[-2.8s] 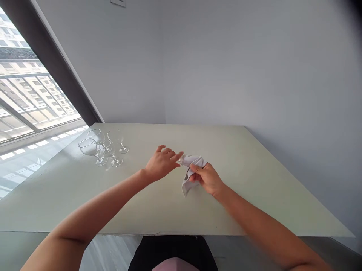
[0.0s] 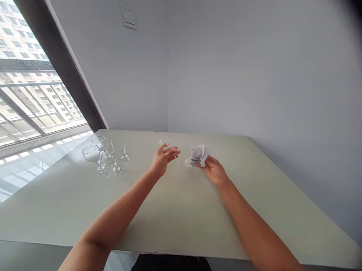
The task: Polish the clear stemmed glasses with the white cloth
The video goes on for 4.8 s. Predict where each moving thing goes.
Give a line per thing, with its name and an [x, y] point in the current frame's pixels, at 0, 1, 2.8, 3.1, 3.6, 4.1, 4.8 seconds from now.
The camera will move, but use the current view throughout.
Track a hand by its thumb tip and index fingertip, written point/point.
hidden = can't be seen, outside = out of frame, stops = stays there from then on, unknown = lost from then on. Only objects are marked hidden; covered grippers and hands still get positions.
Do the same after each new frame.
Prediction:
white cloth: [197, 157] [179, 208] [179, 208] [167, 202] [189, 165] [191, 149] [178, 171]
small clear stemmed glass: [170, 149] [173, 147] [248, 146] stops
small clear stemmed glass: [124, 151] [124, 151] [122, 153] [121, 150] [157, 149] [170, 154] [177, 159]
left hand: [176, 150]/[170, 146] [181, 152]/[170, 142] [130, 150]/[119, 148] [130, 150]/[127, 149] [159, 156]/[160, 154] [163, 161]/[165, 162] [168, 164]/[174, 159]
right hand: [201, 158]/[196, 158] [187, 177]/[184, 176] [190, 178]/[189, 178] [163, 200]/[162, 197] [193, 153]/[192, 156] [189, 157]/[186, 154] [178, 164]/[176, 166]

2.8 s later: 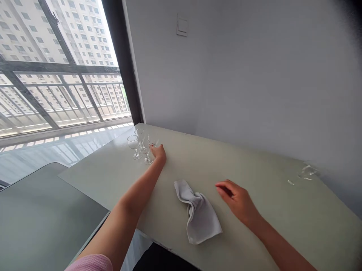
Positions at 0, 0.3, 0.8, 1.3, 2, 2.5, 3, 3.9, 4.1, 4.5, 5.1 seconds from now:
white cloth: [198, 213] [187, 204] [219, 174] [224, 158] [205, 177] [215, 182] [214, 178] [223, 194] [222, 200] [223, 193] [221, 175]
small clear stemmed glass: [156, 146] [156, 143] [189, 150] [201, 159] [210, 166] [219, 180] [219, 169] [228, 184] [224, 189] [225, 181] [213, 186]
left hand: [161, 145]/[153, 141] [162, 145]/[159, 143] [188, 157]/[188, 155] [191, 163]/[191, 164] [195, 167]/[202, 164] [203, 183]/[203, 186] [201, 170]/[204, 164] [214, 186]/[215, 180] [211, 188]/[209, 185] [211, 184]/[209, 180] [203, 183]/[196, 190]
right hand: [219, 188]/[217, 188] [184, 201]/[184, 197] [227, 163]/[224, 166] [222, 166]/[218, 162] [208, 171]/[204, 171] [219, 193]/[219, 195] [219, 172]/[213, 173] [228, 191]/[224, 199] [223, 200]/[222, 208] [226, 189]/[223, 195] [221, 201]/[213, 183]

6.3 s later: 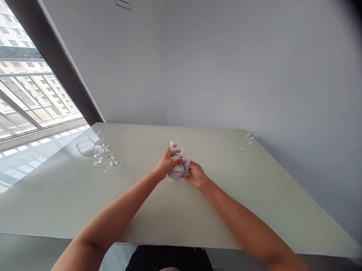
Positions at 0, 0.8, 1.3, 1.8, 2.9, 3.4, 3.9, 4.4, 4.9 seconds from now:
white cloth: [179, 169] [188, 156] [182, 168] [174, 189] [174, 189] [174, 189] [174, 189] [166, 188] [179, 170]
small clear stemmed glass: [177, 154] [163, 154] [166, 151] [160, 146] [233, 138] stops
small clear stemmed glass: [111, 155] [111, 155] [111, 155] [111, 155] [111, 155] [111, 155] [111, 155] [125, 153] [139, 150]
left hand: [185, 159]/[178, 148] [171, 151]/[165, 150] [172, 151]/[172, 151] [170, 150]/[156, 141] [169, 169]/[171, 165] [168, 171]/[170, 167] [109, 165]/[101, 165] unknown
right hand: [183, 162]/[182, 164] [187, 164]/[184, 163] [184, 164]/[183, 161] [180, 168]/[180, 163] [228, 145]/[228, 146] [227, 149]/[229, 147] [174, 173]/[173, 177] [161, 187]/[166, 182] [183, 152]/[182, 153]

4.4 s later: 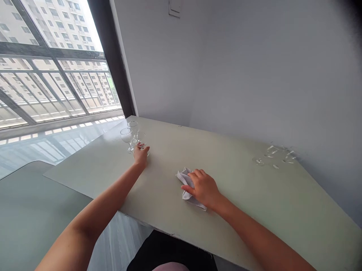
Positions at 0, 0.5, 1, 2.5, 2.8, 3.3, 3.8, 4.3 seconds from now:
white cloth: [188, 186] [203, 172] [209, 163] [212, 181] [209, 179] [212, 180] [211, 182] [212, 167]
small clear stemmed glass: [155, 146] [167, 146] [197, 153] [204, 175] [207, 166] [211, 167] [201, 180] [200, 173]
right hand: [185, 183]/[189, 180] [212, 156]/[210, 156] [211, 160]/[214, 169] [213, 187]/[212, 194] [217, 174]/[212, 181] [218, 170]/[213, 174] [213, 192]/[214, 194] [213, 188]/[206, 177]

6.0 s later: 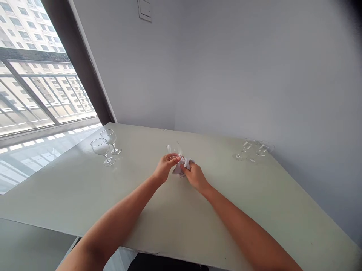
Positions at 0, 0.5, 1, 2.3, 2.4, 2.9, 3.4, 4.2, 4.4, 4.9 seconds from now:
white cloth: [182, 166] [181, 167] [178, 195] [178, 195] [178, 195] [178, 195] [173, 198] [228, 190] [187, 189] [184, 183]
small clear stemmed glass: [175, 151] [169, 153] [164, 147] [234, 146] stops
wide clear stemmed glass: [102, 149] [102, 149] [102, 149] [102, 149] [102, 149] [102, 149] [102, 151] [183, 159] [185, 167] [184, 176]
left hand: [180, 158]/[179, 156] [172, 152]/[172, 155] [169, 149]/[164, 149] [167, 172]/[165, 167] [167, 172]/[165, 167] [116, 163]/[108, 162] [112, 156]/[107, 154] [181, 170]/[177, 159] [183, 175]/[181, 161] [179, 177]/[180, 166]
right hand: [181, 165]/[180, 166] [179, 172]/[177, 169] [180, 168]/[181, 165] [228, 152]/[228, 151] [228, 152]/[228, 152] [227, 161]/[229, 160] [168, 214]/[171, 203] [231, 170]/[226, 166] [203, 172]/[196, 163] [181, 183]/[180, 175]

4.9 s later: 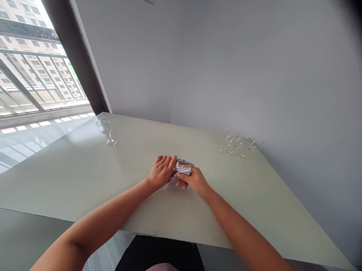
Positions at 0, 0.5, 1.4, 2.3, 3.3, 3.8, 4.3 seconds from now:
white cloth: [182, 173] [191, 177] [196, 181] [196, 178] [199, 156] [190, 152] [188, 166]
wide clear stemmed glass: [182, 166] [186, 174] [195, 171] [191, 176] [193, 158] [188, 148] [191, 149]
left hand: [176, 167]/[178, 158] [183, 178]/[179, 173] [184, 172]/[187, 166] [183, 177]/[178, 181] [188, 167]/[187, 167] [184, 155]/[183, 150] [183, 153]/[183, 148]
right hand: [179, 173]/[177, 166] [189, 186]/[183, 178] [195, 179]/[192, 177] [195, 185]/[187, 179] [205, 145]/[202, 152] [193, 154]/[189, 155] [195, 155]/[188, 158]

